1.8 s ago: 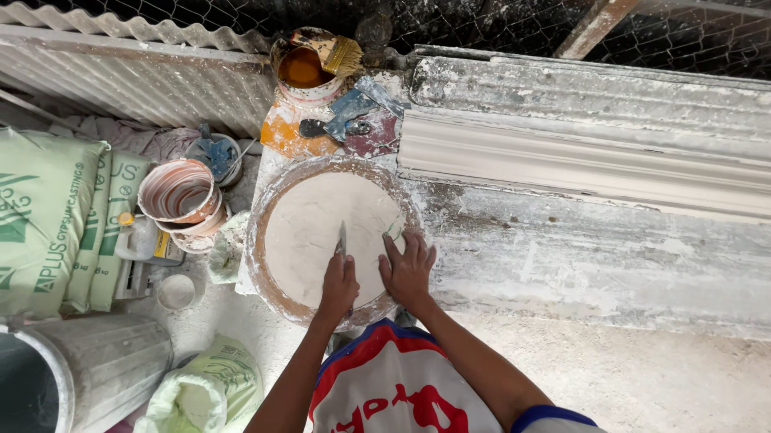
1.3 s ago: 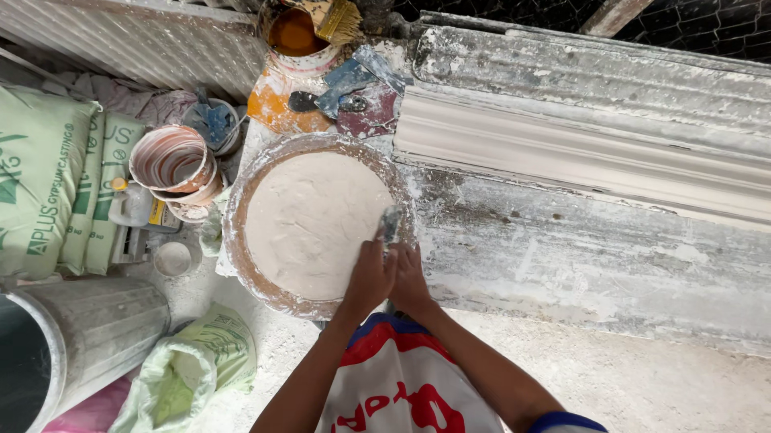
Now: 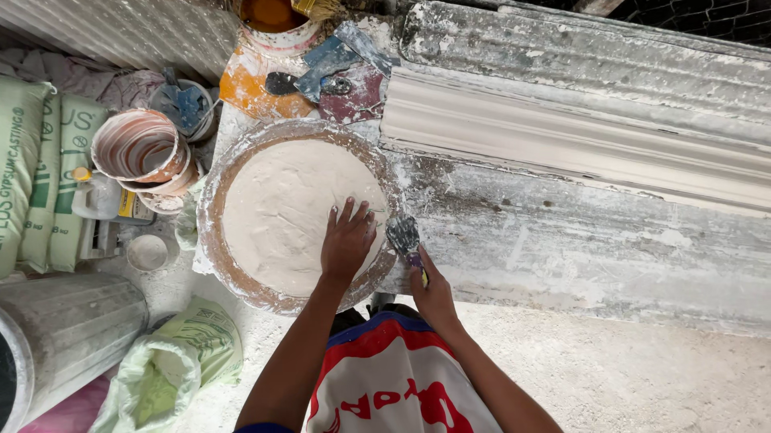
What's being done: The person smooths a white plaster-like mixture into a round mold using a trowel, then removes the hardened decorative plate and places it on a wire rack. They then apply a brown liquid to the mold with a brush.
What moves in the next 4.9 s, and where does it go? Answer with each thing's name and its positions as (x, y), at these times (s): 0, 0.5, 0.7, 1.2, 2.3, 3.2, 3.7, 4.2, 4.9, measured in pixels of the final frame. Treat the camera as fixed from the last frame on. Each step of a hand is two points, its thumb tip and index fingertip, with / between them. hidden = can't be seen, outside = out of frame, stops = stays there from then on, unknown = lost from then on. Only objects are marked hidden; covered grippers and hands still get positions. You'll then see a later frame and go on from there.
putty knife with purple handle: (410, 250) (407, 247) (410, 256) (408, 228) (411, 229) (376, 173) (461, 194) (514, 236) (514, 236)
round brown mold with grey back: (302, 216) (302, 216) (302, 216) (302, 216) (302, 216) (302, 216) (302, 216) (302, 216) (304, 180)
white plaster flower plate: (304, 216) (304, 216) (304, 216) (304, 216) (304, 216) (304, 216) (304, 216) (304, 216) (307, 185)
left hand: (375, 229)/(371, 218) (375, 227)/(371, 216) (374, 227)/(370, 217) (375, 228)/(369, 218) (375, 225)/(371, 216) (375, 229)/(372, 219) (377, 231)/(373, 218) (298, 217)/(285, 202) (221, 198)/(193, 189)
right hand: (415, 272)/(422, 248) (412, 265)/(419, 245) (414, 266)/(421, 244) (417, 259)/(425, 236) (417, 239)/(423, 213) (393, 187)/(390, 162) (473, 213)/(481, 196) (482, 236)/(498, 221) (406, 166)/(429, 168)

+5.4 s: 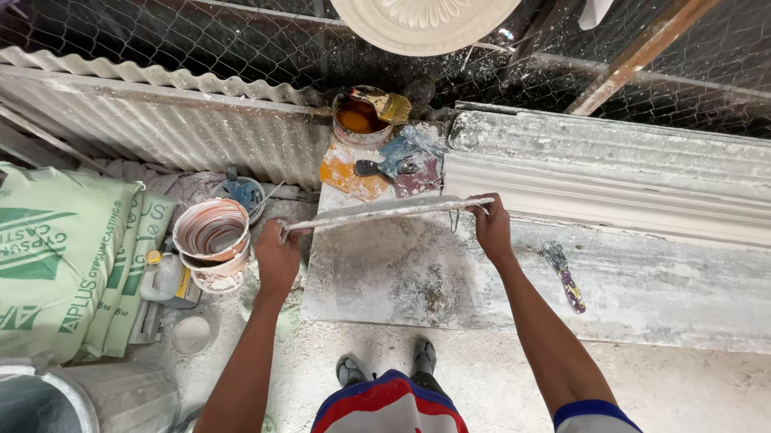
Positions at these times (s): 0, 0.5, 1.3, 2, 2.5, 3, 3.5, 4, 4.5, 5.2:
round brown mold with grey back: (388, 212) (407, 287) (395, 295) (392, 295) (392, 299) (392, 285) (409, 272) (434, 249) (483, 273) (580, 279)
left hand: (299, 221)/(290, 221) (323, 314)/(332, 303) (335, 338)/(347, 347) (333, 341)/(344, 355) (335, 346)/(342, 356) (342, 340)/(351, 357) (356, 289)/(362, 302) (403, 233)/(421, 247) (505, 313)/(499, 322) (543, 362)/(526, 336)
right hand: (476, 204)/(476, 197) (494, 299)/(474, 290) (464, 328)/(453, 326) (457, 324)/(448, 332) (455, 327)/(446, 335) (459, 322)/(458, 343) (511, 298)/(482, 289) (521, 281)/(501, 276) (541, 357)/(559, 318) (574, 364)/(574, 360)

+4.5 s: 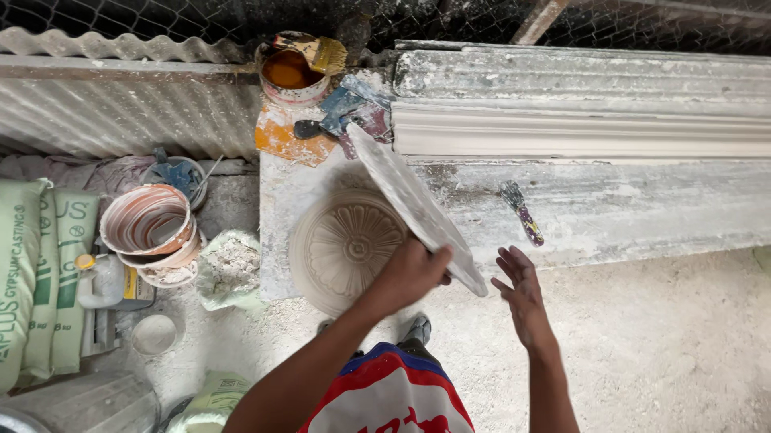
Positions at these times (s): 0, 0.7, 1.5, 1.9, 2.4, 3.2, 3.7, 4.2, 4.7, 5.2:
round brown mold with grey back: (417, 208) (506, 203) (519, 238) (507, 232) (504, 220) stops
white plaster flower plate: (357, 250) (357, 250) (356, 248) (351, 246) (352, 248) (354, 250) (372, 240) (366, 221) (325, 271) (205, 272)
left hand: (451, 247)/(449, 258) (495, 287)/(479, 267) (399, 306)/(391, 305) (395, 307)/(392, 309) (389, 307)/(388, 321) (327, 291)/(334, 301) (341, 270)/(357, 282) (272, 277)/(297, 264) (266, 327)/(273, 312) (150, 361)/(151, 343)
right hand: (493, 283)/(507, 243) (526, 284)/(526, 280) (556, 287)/(547, 280) (539, 285)/(522, 281) (562, 296)/(551, 294) (405, 281)/(398, 290) (415, 252)/(400, 250) (422, 245)/(411, 228) (377, 268)/(365, 236) (251, 250)/(232, 225)

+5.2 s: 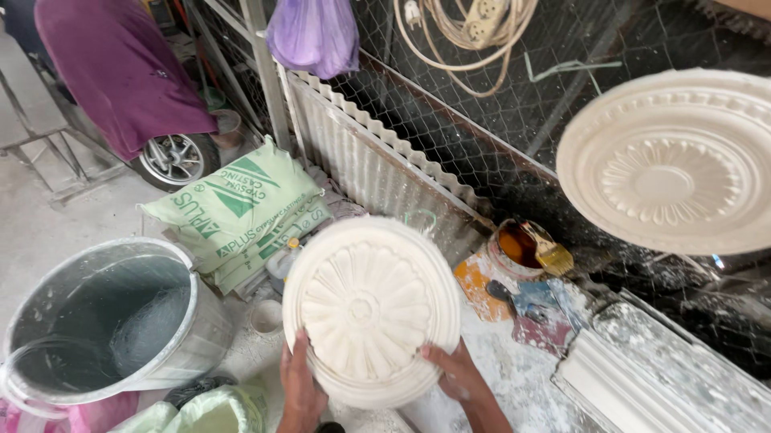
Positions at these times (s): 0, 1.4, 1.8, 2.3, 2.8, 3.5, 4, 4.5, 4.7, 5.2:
white plaster flower plate: (370, 313) outside outside outside outside outside hidden hidden hidden hidden
left hand: (302, 335)/(309, 322) outside outside outside (352, 44)/(346, 43) (364, 237)/(368, 230) (333, 323)/(340, 316) (343, 366)/(352, 356) (360, 423)/(369, 411) outside
right hand: (425, 349)/(425, 314) outside outside (369, 110)/(375, 121) (389, 175)/(391, 184) (388, 259)/(372, 243) (364, 367)/(359, 369) outside outside outside

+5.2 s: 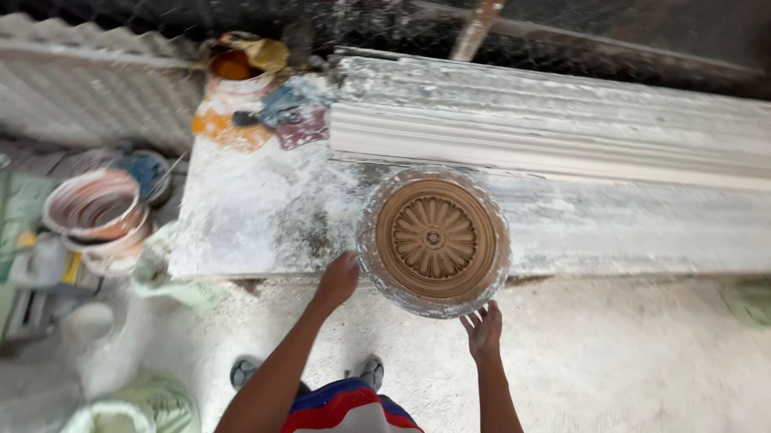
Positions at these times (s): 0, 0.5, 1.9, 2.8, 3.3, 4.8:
round brown mold with grey back: (434, 241) (421, 242) (278, 239) (275, 238) (274, 235) (272, 223)
wide paintbrush with yellow bristles: (260, 52) (260, 52) (260, 52) (260, 52) (260, 52) (252, 66)
left hand: (358, 263)/(355, 252) (359, 260)/(355, 250) (185, 263)/(192, 272) (182, 258)/(182, 259) (183, 254)/(182, 260) (252, 64)/(254, 75)
right hand: (494, 302)/(488, 295) (492, 277)/(477, 267) (367, 231)/(350, 233) (362, 234)/(357, 243) (361, 239)/(358, 246) (373, 211)/(376, 214)

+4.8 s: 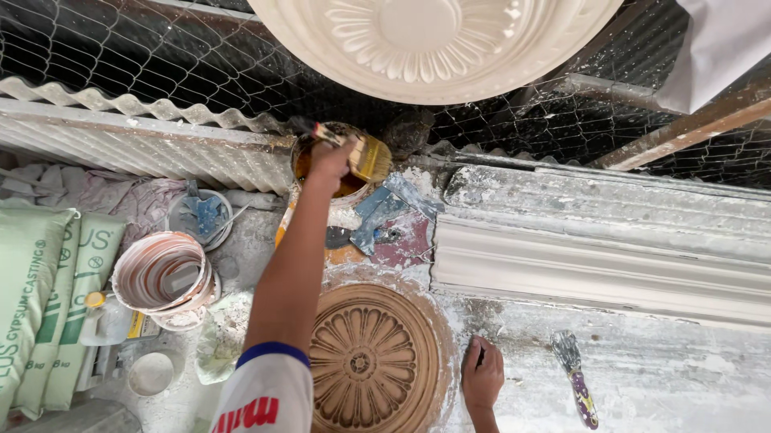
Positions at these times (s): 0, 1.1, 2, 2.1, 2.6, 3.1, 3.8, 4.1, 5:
wide paintbrush with yellow bristles: (358, 152) (312, 139) (266, 170) (254, 191) outside outside (316, 320) (404, 292) (380, 412)
left hand: (355, 141)/(354, 148) (326, 150)/(320, 156) (269, 172)/(261, 164) (238, 198)/(240, 192) outside (310, 413)/(311, 406) (322, 308)/(308, 303) (402, 290)/(394, 284) (392, 415)/(387, 396)
right hand: (477, 343)/(477, 340) (475, 342)/(476, 339) (476, 341)/(477, 339) (476, 340)/(477, 337) (471, 335)/(471, 332) (460, 348)/(460, 340) (456, 347)/(449, 349) (449, 350)/(445, 354) (450, 354)/(450, 365)

